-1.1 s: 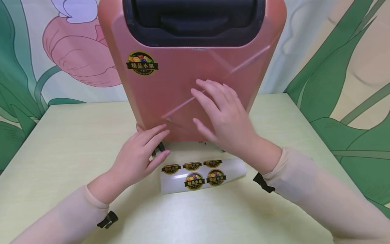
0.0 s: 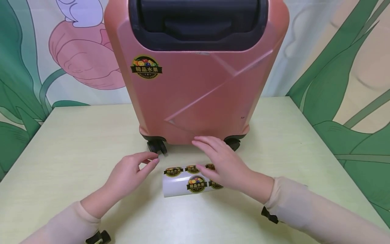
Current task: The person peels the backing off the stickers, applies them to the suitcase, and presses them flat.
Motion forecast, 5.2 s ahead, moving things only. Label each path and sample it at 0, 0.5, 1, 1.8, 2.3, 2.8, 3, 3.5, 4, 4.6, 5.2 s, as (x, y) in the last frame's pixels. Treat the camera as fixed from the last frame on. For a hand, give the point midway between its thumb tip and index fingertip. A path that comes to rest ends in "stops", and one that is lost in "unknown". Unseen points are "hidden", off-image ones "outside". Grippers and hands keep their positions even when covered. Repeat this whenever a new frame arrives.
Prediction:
white sticker backing sheet: (204, 178) (204, 178) (205, 178) (209, 174) (211, 174) stops
round black and gold fruit sticker: (174, 171) (174, 171) (174, 171) (177, 167) (181, 166) (183, 166) (183, 166) (184, 165) (184, 163) (186, 160) (190, 157)
left hand: (162, 157) (161, 165) (165, 171) (172, 174) (178, 172) (180, 171) (180, 170) (179, 171) (179, 172) stops
right hand: (195, 151) (188, 159) (184, 168) (180, 170) (181, 170) (183, 169) (183, 168) (186, 166) (187, 165) (189, 160) (195, 154)

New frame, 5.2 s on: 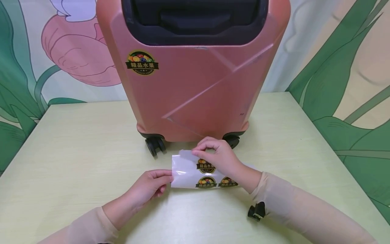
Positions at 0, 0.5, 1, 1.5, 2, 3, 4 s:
white sticker backing sheet: (212, 174) (211, 181) stops
round black and gold fruit sticker: (189, 155) (191, 155) (192, 151) (190, 148) (192, 143) (190, 133) (194, 121)
left hand: (177, 172) (174, 172) (175, 158) (185, 153) (185, 148) (182, 138) (168, 98)
right hand: (193, 152) (195, 150) (197, 148) (194, 150) (193, 150) (201, 135) (206, 126)

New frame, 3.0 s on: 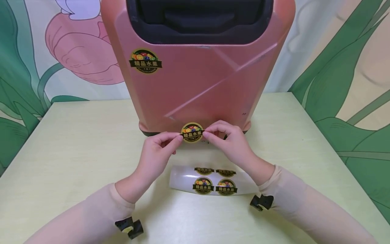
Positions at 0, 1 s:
round black and gold fruit sticker: (192, 132) (196, 120)
left hand: (184, 137) (171, 97)
right hand: (203, 134) (209, 125)

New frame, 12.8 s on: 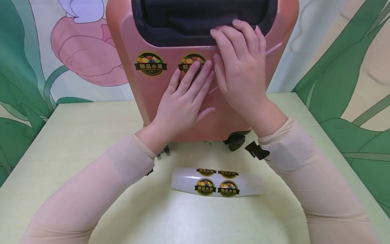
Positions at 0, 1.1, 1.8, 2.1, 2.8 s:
left hand: (213, 91) (213, 90) (208, 84) (211, 89) (185, 93)

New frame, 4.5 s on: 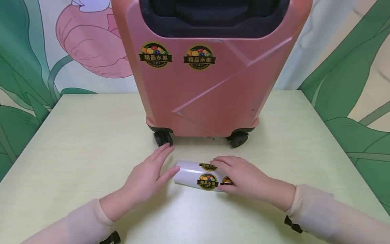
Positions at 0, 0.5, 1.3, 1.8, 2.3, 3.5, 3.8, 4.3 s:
white sticker backing sheet: (219, 176) (219, 174) (211, 160) (207, 169) (205, 170) (206, 163) (207, 158) (208, 160)
round black and gold fruit sticker: (208, 182) (208, 177) (203, 160) (204, 159) (206, 159) (207, 155) (208, 149) (210, 149)
left hand: (178, 154) (174, 161) (196, 166) (199, 161) (202, 160) (202, 161) (200, 162) (203, 166)
right hand: (213, 171) (214, 170) (208, 157) (203, 160) (203, 160) (209, 153) (213, 147) (214, 145)

